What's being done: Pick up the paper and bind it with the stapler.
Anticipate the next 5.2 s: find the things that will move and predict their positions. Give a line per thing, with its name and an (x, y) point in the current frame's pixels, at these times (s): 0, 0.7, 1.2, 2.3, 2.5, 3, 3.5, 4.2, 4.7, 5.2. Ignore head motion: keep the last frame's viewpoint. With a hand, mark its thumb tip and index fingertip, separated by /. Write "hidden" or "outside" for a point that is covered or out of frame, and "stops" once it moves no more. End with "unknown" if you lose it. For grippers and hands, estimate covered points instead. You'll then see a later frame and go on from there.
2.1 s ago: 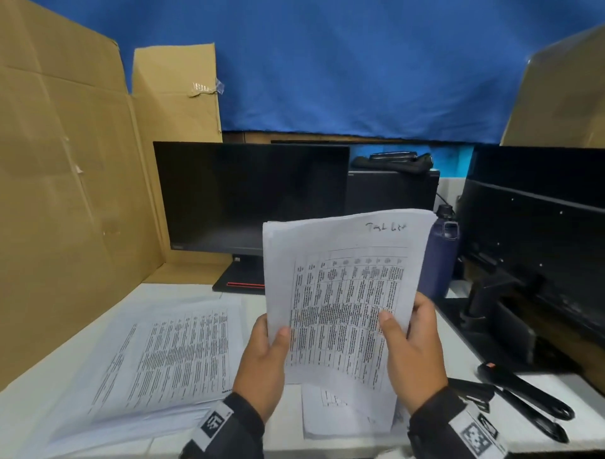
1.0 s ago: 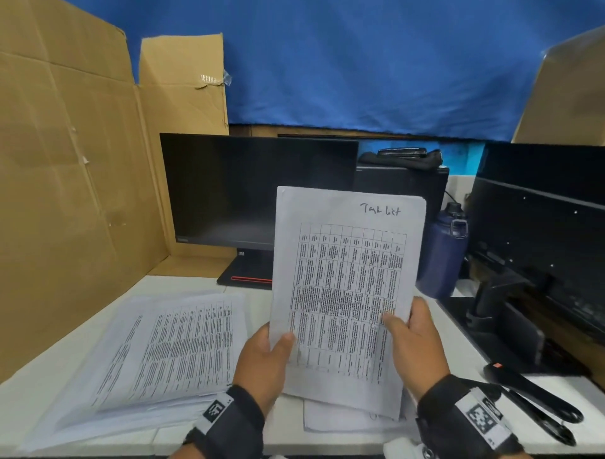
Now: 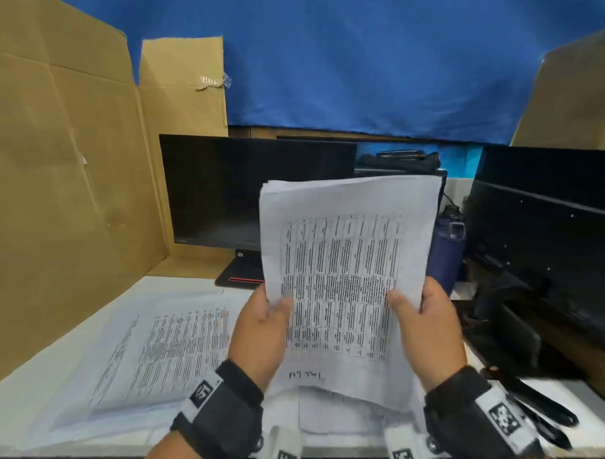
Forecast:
printed paper set with handwritten title: (342, 289) (340, 307) (328, 391) (371, 449) (371, 452) outside (370, 401) (348, 344) stops
printed paper set with marked corner: (180, 348) (180, 348) (180, 348) (180, 348) (180, 348) (180, 348) (180, 348) (180, 348) (190, 350) (202, 335)
black stapler with orange tab: (534, 402) (534, 402) (513, 389) (484, 352) (483, 353) (493, 360) (523, 352) (506, 393) (501, 409) (501, 409)
left hand: (284, 296)/(293, 278) (284, 313)/(293, 316) (272, 377)/(262, 403) (306, 415)/(302, 429) (307, 416)/(300, 435) (330, 432)/(329, 452) (305, 381)/(305, 402) (228, 337)/(227, 345) (154, 367)/(136, 359) (154, 330)/(148, 339)
right hand: (391, 290)/(394, 282) (378, 331)/(378, 313) (520, 405)/(530, 403) (494, 315)/(472, 318) (489, 314)/(468, 318) (493, 322)/(463, 328) (502, 344)/(513, 331) (494, 363)/(512, 354) (437, 363)/(457, 352) (398, 385)/(404, 350)

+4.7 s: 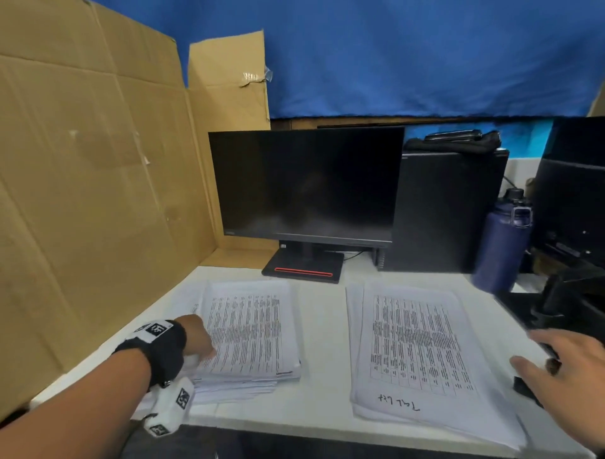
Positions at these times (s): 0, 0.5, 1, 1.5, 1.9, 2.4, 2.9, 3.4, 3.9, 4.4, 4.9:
printed paper set with marked corner: (246, 333) (257, 319) (336, 302) (356, 382) (365, 422) outside outside outside outside outside outside
small black staple remover: (525, 388) (525, 388) (525, 388) (525, 388) (527, 390) (408, 395) (408, 402) (411, 404) (408, 411) (416, 417) (417, 419)
left hand: (214, 347)/(198, 340) (215, 313)/(210, 322) (254, 321)/(245, 320) (293, 304)/(306, 299) (300, 332)/(309, 325) (348, 359)/(364, 365) (374, 359)/(382, 382) (377, 367)/(387, 384) (376, 360)/(373, 379) (384, 379)/(393, 380) (384, 384)/(388, 376)
right hand: (504, 358)/(526, 348) (460, 378)/(466, 342) (367, 315)/(364, 296) (414, 381)/(407, 359) (525, 392)/(518, 362) (391, 402)/(391, 373) (385, 404)/(401, 383) (386, 405)/(403, 388) (383, 413)/(397, 390) (391, 415)/(403, 395) (391, 412)/(405, 397)

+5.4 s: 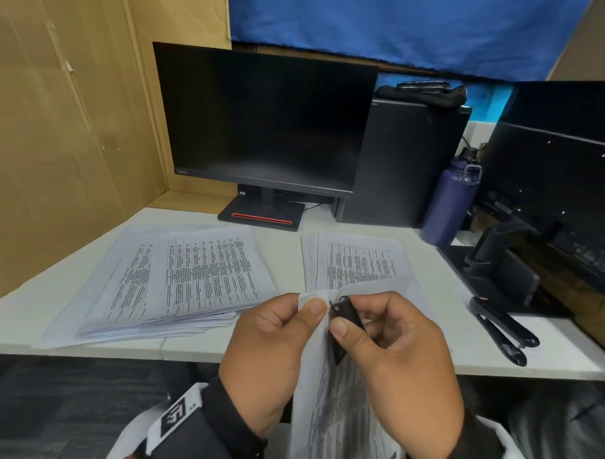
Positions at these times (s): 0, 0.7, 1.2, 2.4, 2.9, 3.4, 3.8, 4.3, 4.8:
printed paper set with marked corner: (336, 397) (340, 400) (329, 366) (328, 391) (335, 393) (323, 398) (328, 403) (273, 348) (281, 337)
small black staple remover: (344, 326) (349, 331) (440, 309) (469, 333) stops
left hand: (332, 303)/(336, 305) (312, 307)/(330, 309) (273, 289)/(291, 291) (327, 310)/(343, 320) (337, 319)/(345, 332) (329, 316)/(329, 336) (338, 326)/(326, 351) (236, 252)/(246, 274) (240, 244)/(252, 257)
right hand: (329, 325)/(342, 306) (353, 314)/(338, 314) (432, 299)/(443, 299) (343, 336)/(344, 332) (355, 329)/(358, 343) (345, 336)/(343, 338) (346, 338)/(352, 347) (338, 400)/(335, 400) (325, 381)/(345, 376)

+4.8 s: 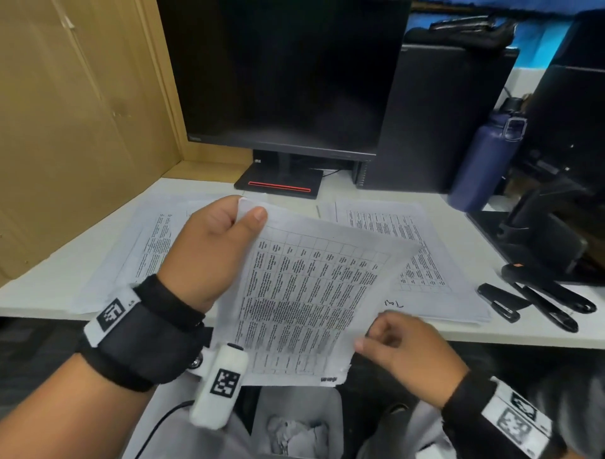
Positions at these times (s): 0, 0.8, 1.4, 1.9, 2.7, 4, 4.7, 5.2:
printed paper set with marked corner: (307, 303) (359, 299) (445, 184) (405, 204) (401, 213) (377, 206) (367, 203) (389, 193)
left hand: (261, 207)/(274, 221) (285, 243)/(295, 240) (343, 193)/(310, 147) (347, 230)/(344, 204) (339, 217)/(328, 186) (326, 200)/(300, 165) (319, 229)/(324, 218) (356, 166)/(375, 99)
right hand: (352, 346)/(372, 342) (421, 276)/(409, 263) (508, 180)/(510, 155) (474, 201)/(483, 175) (442, 218)/(463, 191) (434, 216)/(438, 193) (405, 240)/(414, 225) (437, 203)/(427, 195)

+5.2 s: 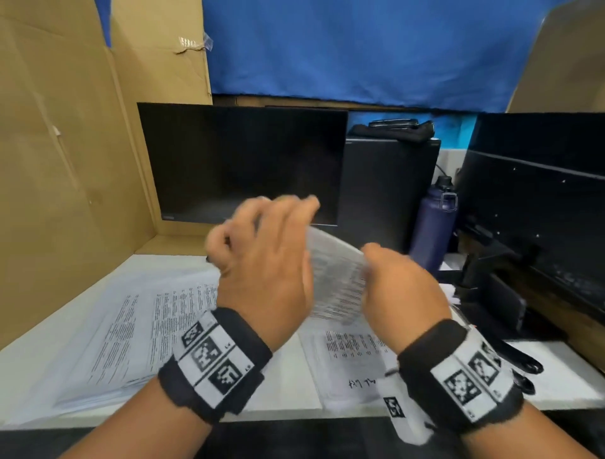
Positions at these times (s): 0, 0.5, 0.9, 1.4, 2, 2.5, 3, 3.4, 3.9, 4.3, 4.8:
printed paper set with marked corner: (333, 279) (336, 269) (330, 304) (327, 304) (302, 344) (318, 385) (342, 419) (362, 440) (366, 448) (389, 437) (341, 311)
black stapler with orange tab: (515, 360) (515, 360) (515, 360) (515, 360) (515, 360) (482, 343) (452, 310) (413, 355) (417, 395) (430, 370) (531, 376)
left hand: (301, 258)/(310, 206) (279, 290)/(288, 271) (279, 314)/(288, 309) (278, 332)/(288, 329) (241, 320)/(246, 313) (273, 335)/(282, 344) (304, 362)/(297, 387) (329, 385)/(320, 403) (343, 388)/(338, 411) (367, 406)/(353, 433) (299, 270)/(299, 272)
right hand: (379, 283)/(368, 278) (388, 286)/(380, 272) (382, 328)/(387, 332) (379, 342)/(371, 322) (365, 376)/(347, 357) (498, 363)/(512, 343) (431, 294)/(429, 293) (400, 308)/(391, 310) (417, 330)/(388, 334) (392, 305)/(399, 324) (479, 345)/(491, 355)

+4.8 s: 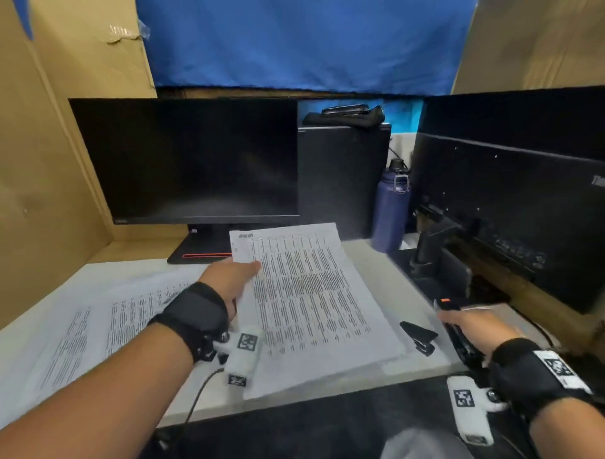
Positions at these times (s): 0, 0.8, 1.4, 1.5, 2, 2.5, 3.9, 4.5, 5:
printed paper set with marked corner: (304, 298) (293, 311) stops
printed paper set with tables: (137, 314) (149, 326) (134, 288) (139, 288) (220, 379) (161, 451) outside outside (230, 457)
black stapler with orange tab: (459, 336) (419, 338) stops
small black staple remover: (419, 337) (419, 337) (401, 326) (403, 329) (305, 318) (274, 383) (277, 388) (265, 389) (326, 345)
left hand: (258, 263)/(259, 265) (136, 329)/(97, 329) (102, 285)/(115, 275) (111, 288)/(123, 275) (223, 356)/(238, 342) (247, 362)/(257, 354) (255, 373)/(272, 369) (247, 366)/(261, 362) (238, 364)/(252, 367)
right hand: (432, 315)/(443, 323) (424, 292)/(440, 298) (403, 336)/(396, 319) (411, 345)/(403, 334) (303, 335)/(296, 304) (269, 401)/(256, 370) (269, 388)/(278, 370) (274, 362)/(268, 360) (320, 346)/(322, 330)

